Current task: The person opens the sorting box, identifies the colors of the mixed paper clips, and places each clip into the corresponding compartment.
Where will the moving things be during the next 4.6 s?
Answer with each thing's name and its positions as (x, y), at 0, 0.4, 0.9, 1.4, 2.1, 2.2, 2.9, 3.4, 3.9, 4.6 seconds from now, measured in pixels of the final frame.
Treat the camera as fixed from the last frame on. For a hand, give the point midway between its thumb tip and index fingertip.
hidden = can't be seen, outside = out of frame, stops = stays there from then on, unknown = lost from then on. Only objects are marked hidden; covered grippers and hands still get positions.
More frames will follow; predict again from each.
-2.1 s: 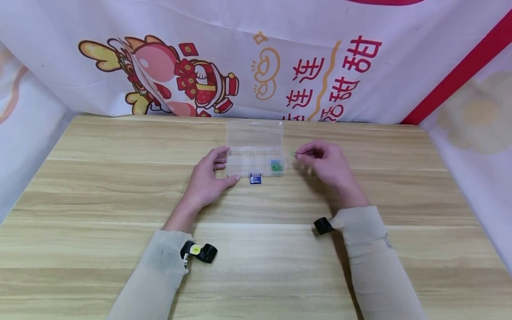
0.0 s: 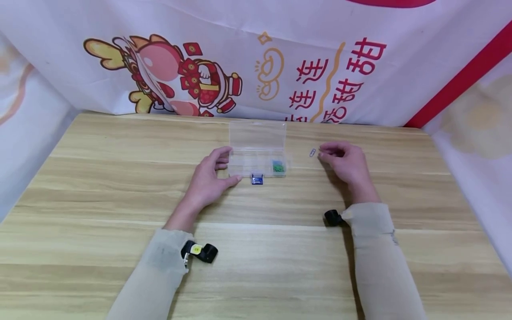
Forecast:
blue paper clip: (313, 153) (312, 153) (310, 153) (322, 146) (296, 149) (291, 150) (279, 154) (279, 160) (279, 159) hidden
right hand: (316, 150) (310, 150) (313, 153) (320, 148) (296, 151) (292, 151) (281, 155) stops

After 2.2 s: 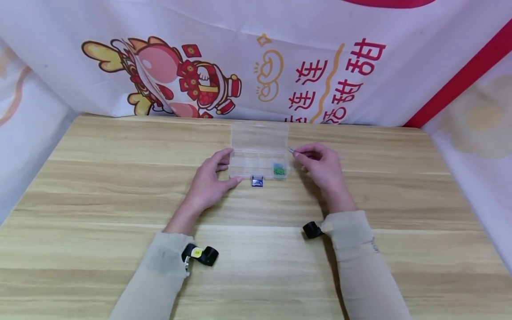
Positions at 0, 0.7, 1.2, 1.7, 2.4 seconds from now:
blue paper clip: (291, 151) (279, 156) (278, 161) (279, 160) hidden
right hand: (292, 152) (281, 156) stops

